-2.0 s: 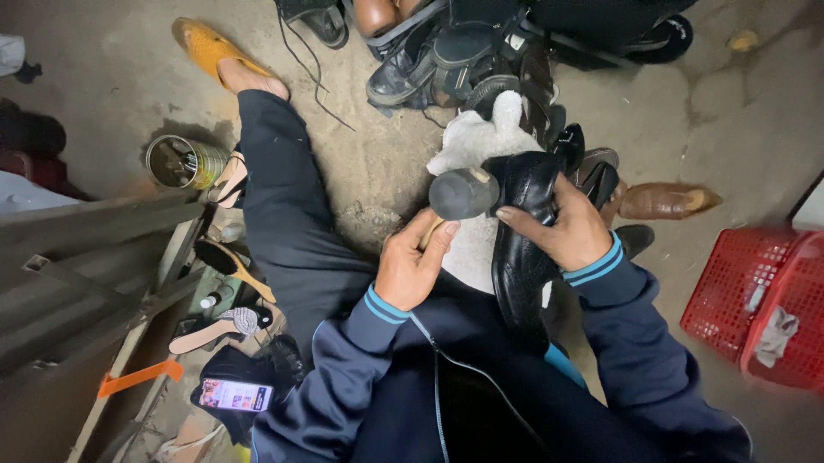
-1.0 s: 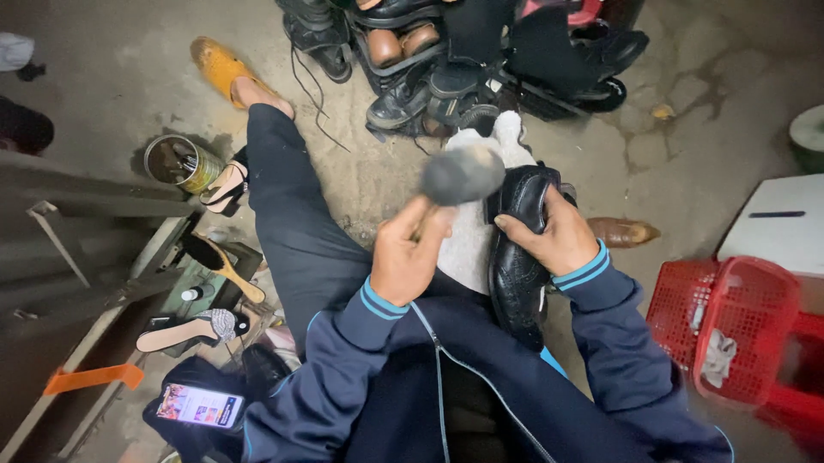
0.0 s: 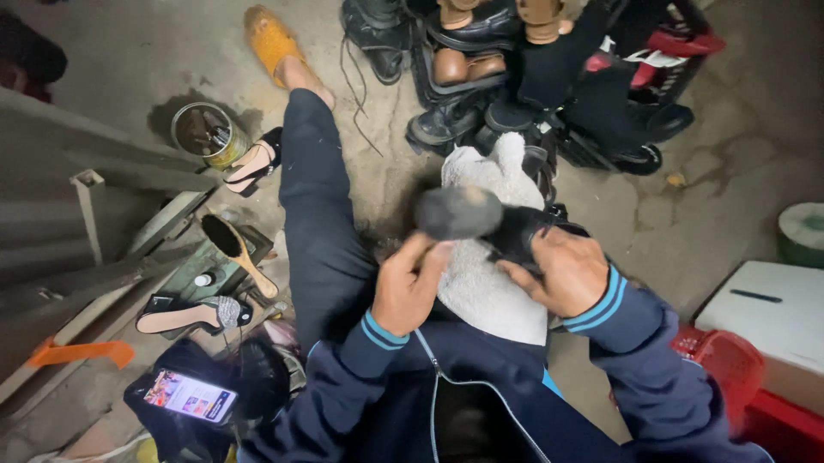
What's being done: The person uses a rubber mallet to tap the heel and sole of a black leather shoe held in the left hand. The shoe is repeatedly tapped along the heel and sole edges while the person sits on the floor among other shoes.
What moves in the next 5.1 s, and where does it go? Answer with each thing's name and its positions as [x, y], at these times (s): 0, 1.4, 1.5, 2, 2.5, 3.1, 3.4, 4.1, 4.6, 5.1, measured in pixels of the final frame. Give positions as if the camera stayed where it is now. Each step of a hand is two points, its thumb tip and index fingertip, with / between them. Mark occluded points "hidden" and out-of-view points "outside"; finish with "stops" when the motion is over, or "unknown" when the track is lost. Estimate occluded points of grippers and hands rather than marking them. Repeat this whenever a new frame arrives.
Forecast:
rubber mallet with wooden handle: [457, 213] [467, 230] [463, 221] [477, 218] [492, 213] [479, 210] [485, 191] [478, 188] [491, 180] [491, 167]
black leather dress shoe: [521, 238] [565, 192] [554, 186] [512, 177] [538, 171] [535, 172] [542, 168] [529, 203] [524, 237] [531, 244]
left hand: [443, 247]/[450, 243] [463, 257]/[459, 244] [457, 251]/[455, 245] [461, 252]/[438, 272] [479, 242]/[486, 219] [465, 240]/[475, 224] [476, 221]/[486, 205] [462, 219]/[467, 216] [470, 207]/[463, 230] [479, 190]/[478, 226]
right hand: [505, 266]/[531, 261] [497, 255]/[520, 237] [494, 252]/[528, 269] [500, 269]/[504, 254] [523, 234]/[524, 224] [526, 228]/[529, 194] [539, 225]/[540, 188] [531, 266]/[540, 237] [548, 301]/[549, 255] [558, 306]/[560, 307]

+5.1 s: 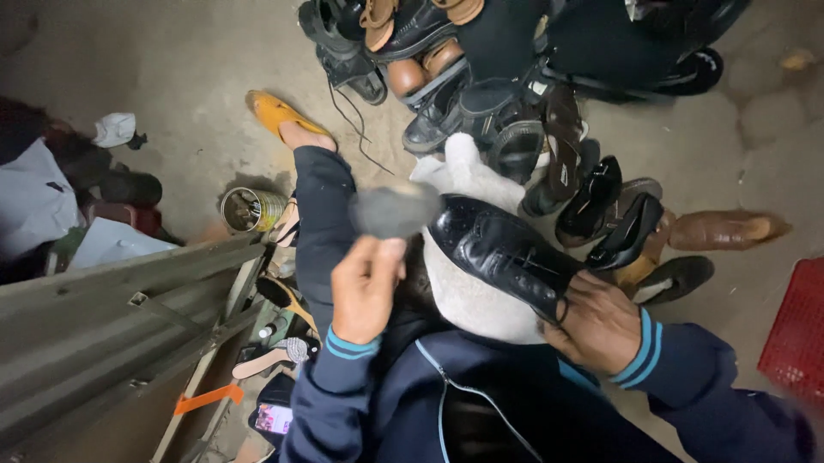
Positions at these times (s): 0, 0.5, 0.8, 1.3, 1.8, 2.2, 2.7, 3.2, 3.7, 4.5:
rubber mallet with wooden handle: [394, 211] [397, 221] [411, 227] [382, 237] [403, 234] [406, 237] [418, 240] [399, 235] [339, 234] [361, 254]
black leather dress shoe: [505, 255] [517, 253] [526, 250] [500, 234] [505, 235] [505, 235] [511, 238] [498, 256] [517, 250] [500, 249]
left hand: [385, 239]/[397, 272] [390, 253]/[391, 280] [400, 258]/[404, 266] [367, 270]/[371, 256] [393, 263]/[394, 244] [397, 267]/[393, 245] [403, 266]/[403, 243] [391, 265]/[391, 247] [352, 264]/[360, 262] [371, 285]/[377, 301]
right hand: [540, 322]/[550, 320] [543, 328]/[530, 274] [548, 275]/[575, 300] [502, 271]/[506, 258] [811, 172]/outside [567, 236]/[559, 216] [553, 247]/[549, 239] [540, 235]/[514, 237] [485, 262]/[482, 229] [444, 267]/[460, 240]

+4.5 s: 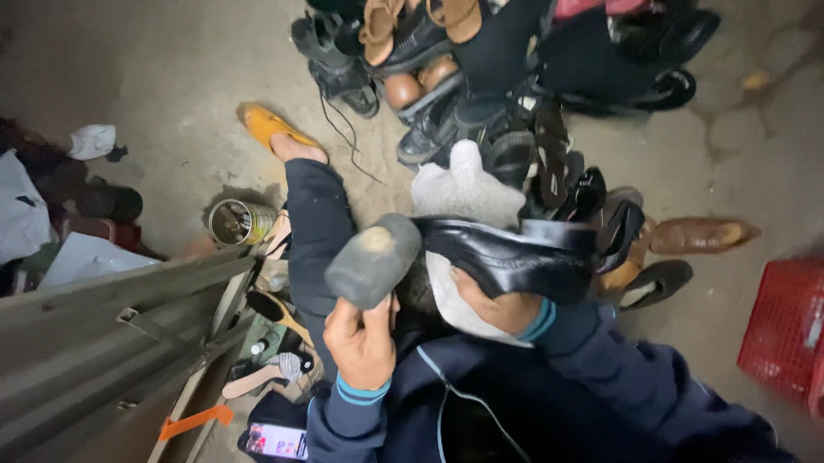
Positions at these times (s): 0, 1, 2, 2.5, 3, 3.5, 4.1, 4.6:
rubber mallet with wooden handle: [373, 261] [410, 262] [439, 251] [428, 235] [414, 236] [432, 253] [419, 238] [421, 242]
black leather dress shoe: [509, 255] [488, 245] [489, 271] [509, 268] [517, 262] [530, 270] [535, 279] [534, 282]
left hand: [385, 291]/[390, 308] [408, 290]/[414, 288] [421, 283]/[426, 277] [428, 268]/[435, 259] [423, 268]/[428, 285] [438, 283]/[439, 299] [424, 270]/[433, 294] [424, 274]/[429, 304]
right hand: [453, 273]/[469, 246] [427, 270]/[425, 255] [478, 273]/[489, 216] [490, 263]/[487, 228] [506, 272]/[496, 243] [501, 267]/[503, 237] [508, 276]/[511, 245] [516, 293]/[515, 248]

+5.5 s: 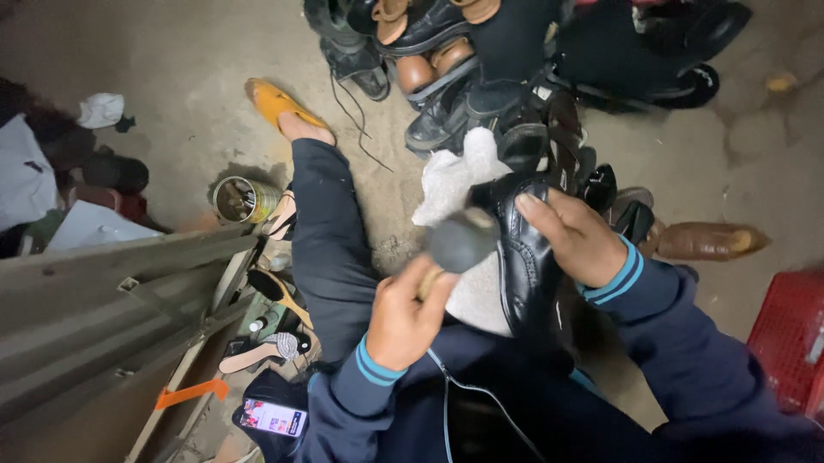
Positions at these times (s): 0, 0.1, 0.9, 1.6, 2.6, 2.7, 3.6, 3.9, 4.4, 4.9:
rubber mallet with wooden handle: [461, 242] [465, 251] [443, 257] [453, 263] [446, 267] [456, 269] [450, 271] [455, 269] [447, 287] [449, 276]
black leather dress shoe: [528, 264] [529, 265] [551, 201] [579, 201] [586, 206] stops
left hand: [442, 278]/[439, 283] [449, 278]/[452, 265] [433, 287]/[436, 283] [439, 292]/[442, 274] [436, 296]/[435, 277] [440, 299]/[436, 275] [440, 299]/[439, 291] [442, 299]/[444, 278] [440, 307]/[438, 294] [438, 301]/[441, 283]
right hand: [531, 202]/[517, 212] [531, 190]/[512, 208] [620, 146]/[587, 170] [672, 161]/[643, 134] [673, 174]/[659, 144] stops

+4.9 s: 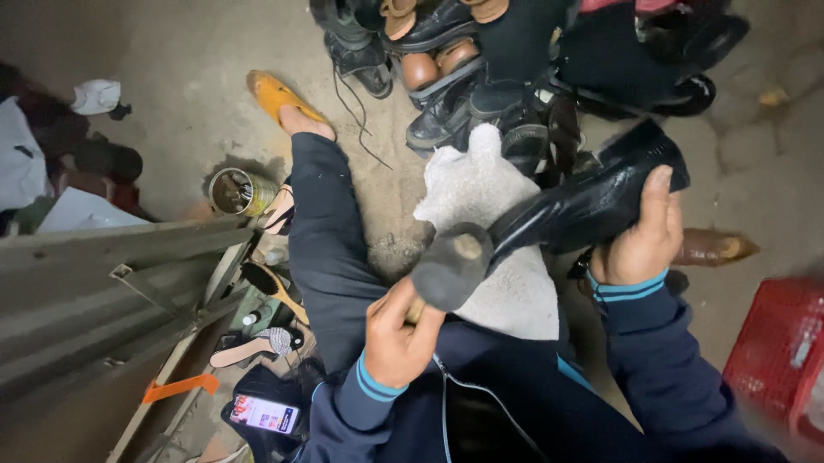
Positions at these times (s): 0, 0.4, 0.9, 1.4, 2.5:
rubber mallet with wooden handle: [451, 268] [456, 260] [448, 267] [442, 257] [447, 331]
black leather dress shoe: [586, 203] [569, 222] [511, 248] [503, 247] [524, 270]
left hand: [440, 292]/[442, 275] [444, 288]/[445, 265] [432, 290]/[432, 260] [429, 283]/[423, 255] [432, 360]/[423, 321]
right hand: [669, 172]/[655, 144] [573, 223]/[576, 197] [530, 277]/[539, 249] [521, 279]/[517, 262] [539, 289]/[546, 260]

